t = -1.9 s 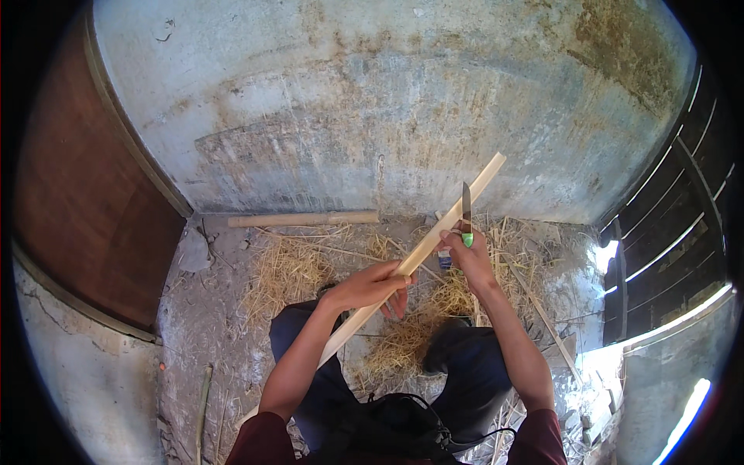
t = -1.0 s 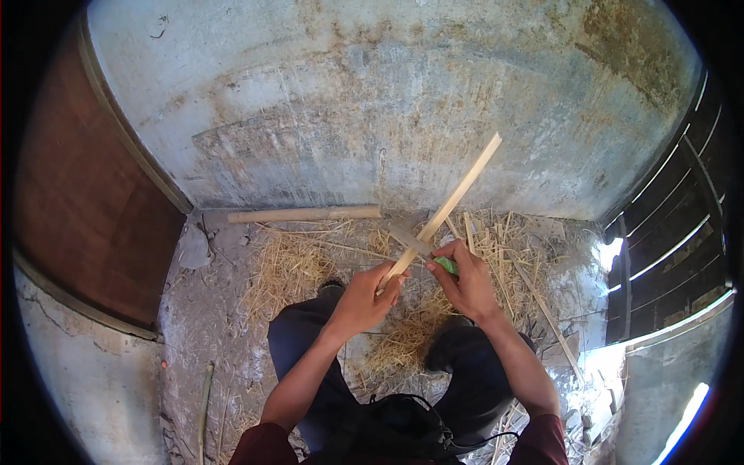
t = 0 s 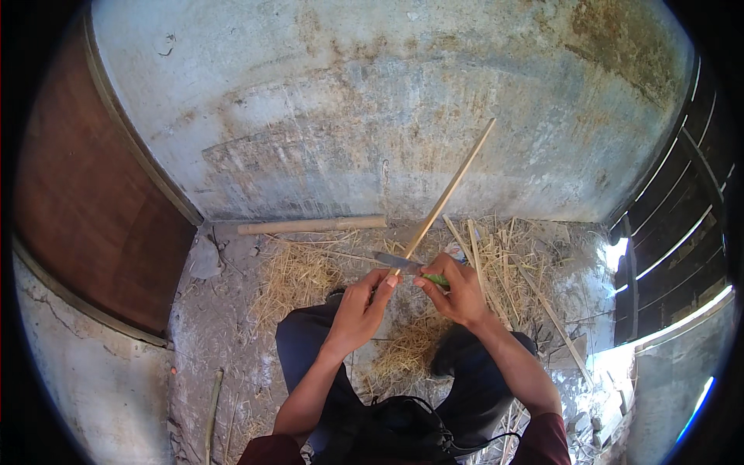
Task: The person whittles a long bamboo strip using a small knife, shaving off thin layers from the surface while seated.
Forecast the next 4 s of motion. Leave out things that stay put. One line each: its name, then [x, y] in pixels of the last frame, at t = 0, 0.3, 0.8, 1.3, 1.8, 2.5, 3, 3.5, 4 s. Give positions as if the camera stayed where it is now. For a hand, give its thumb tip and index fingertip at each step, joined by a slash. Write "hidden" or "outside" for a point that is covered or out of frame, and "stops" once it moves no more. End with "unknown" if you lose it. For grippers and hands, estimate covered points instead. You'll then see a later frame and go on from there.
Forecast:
long pale bamboo strip: [418, 237] [423, 239] [423, 243] [416, 263] [420, 251] [420, 263] [412, 280] [397, 273] [399, 262]
small green-handled knife: [413, 266] [412, 266] [409, 270] [429, 255] [410, 275] [452, 228] [467, 215] [454, 228] [387, 283]
left hand: [393, 279]/[396, 281] [392, 283]/[393, 289] [395, 292]/[386, 291] [390, 301]/[386, 307] [389, 300]/[387, 305] [382, 318]/[379, 320] [369, 339]/[368, 344] [360, 322]/[367, 338] [367, 302]/[385, 321]
right hand: [418, 280]/[430, 270] [415, 279]/[429, 272] [417, 281]/[428, 280] [434, 264]/[446, 265] [412, 285]/[424, 283] [448, 240]/[460, 244] [473, 218]/[483, 228] [459, 236]/[468, 235] [397, 298]/[404, 292]

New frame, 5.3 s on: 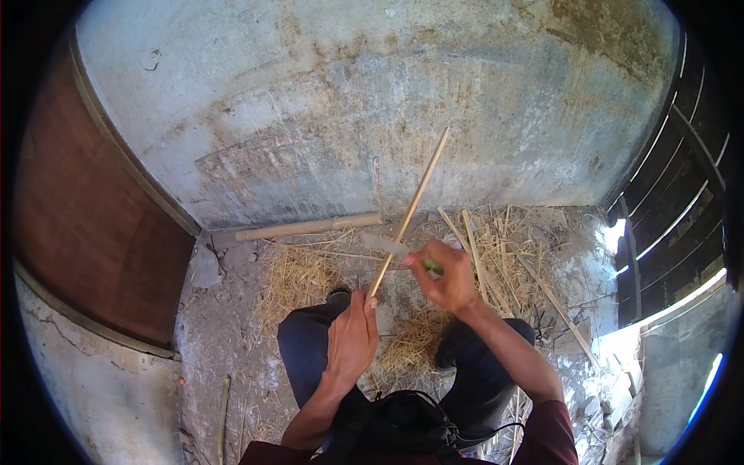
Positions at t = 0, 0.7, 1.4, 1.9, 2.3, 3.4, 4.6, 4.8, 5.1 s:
long pale bamboo strip: [389, 258] [389, 264] [395, 291] [385, 278] [385, 265] [391, 254] [397, 265] [397, 271] [395, 288]
small green-handled knife: [401, 251] [415, 240] [463, 199] [392, 264] [378, 282] [395, 271] [424, 228] [443, 220] [464, 197]
left hand: [372, 302]/[366, 301] [363, 319]/[360, 323] [362, 347]/[361, 352] [360, 311]/[375, 331] [358, 301]/[376, 324] [362, 305]/[374, 323] [361, 321]/[369, 340] [360, 327]/[366, 346] [354, 344]/[361, 363]
right hand: [401, 269]/[412, 269] [418, 246]/[429, 247] [464, 205]/[474, 215] [405, 276]/[412, 267] [389, 296]/[398, 289] [397, 281]/[404, 278] [434, 236]/[438, 235] [442, 228]/[448, 228] [463, 209]/[471, 214]

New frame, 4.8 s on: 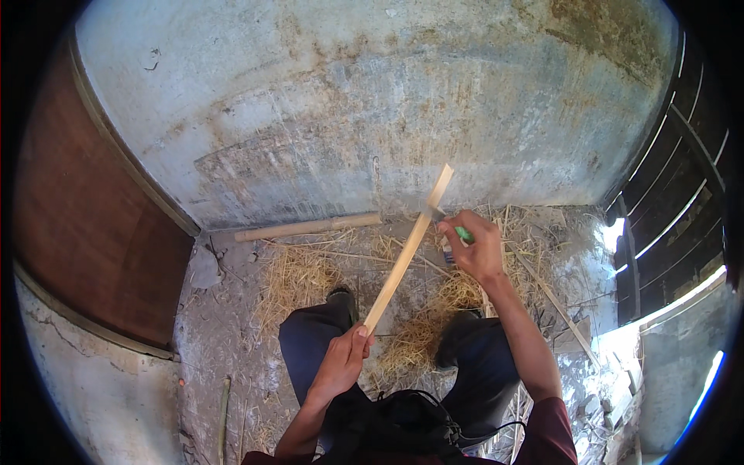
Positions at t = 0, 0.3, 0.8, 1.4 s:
long pale bamboo strip: [399, 270] [396, 287] [378, 278] [360, 260]
small green-handled knife: [444, 219] [465, 196] [463, 235] [458, 226]
left hand: [362, 326]/[369, 345] [356, 344]/[364, 362] [343, 333]/[351, 352] [333, 313]/[332, 321]
right hand: [443, 227]/[449, 227] [464, 208]/[472, 213] [462, 238]/[469, 231] [463, 237]/[476, 222]

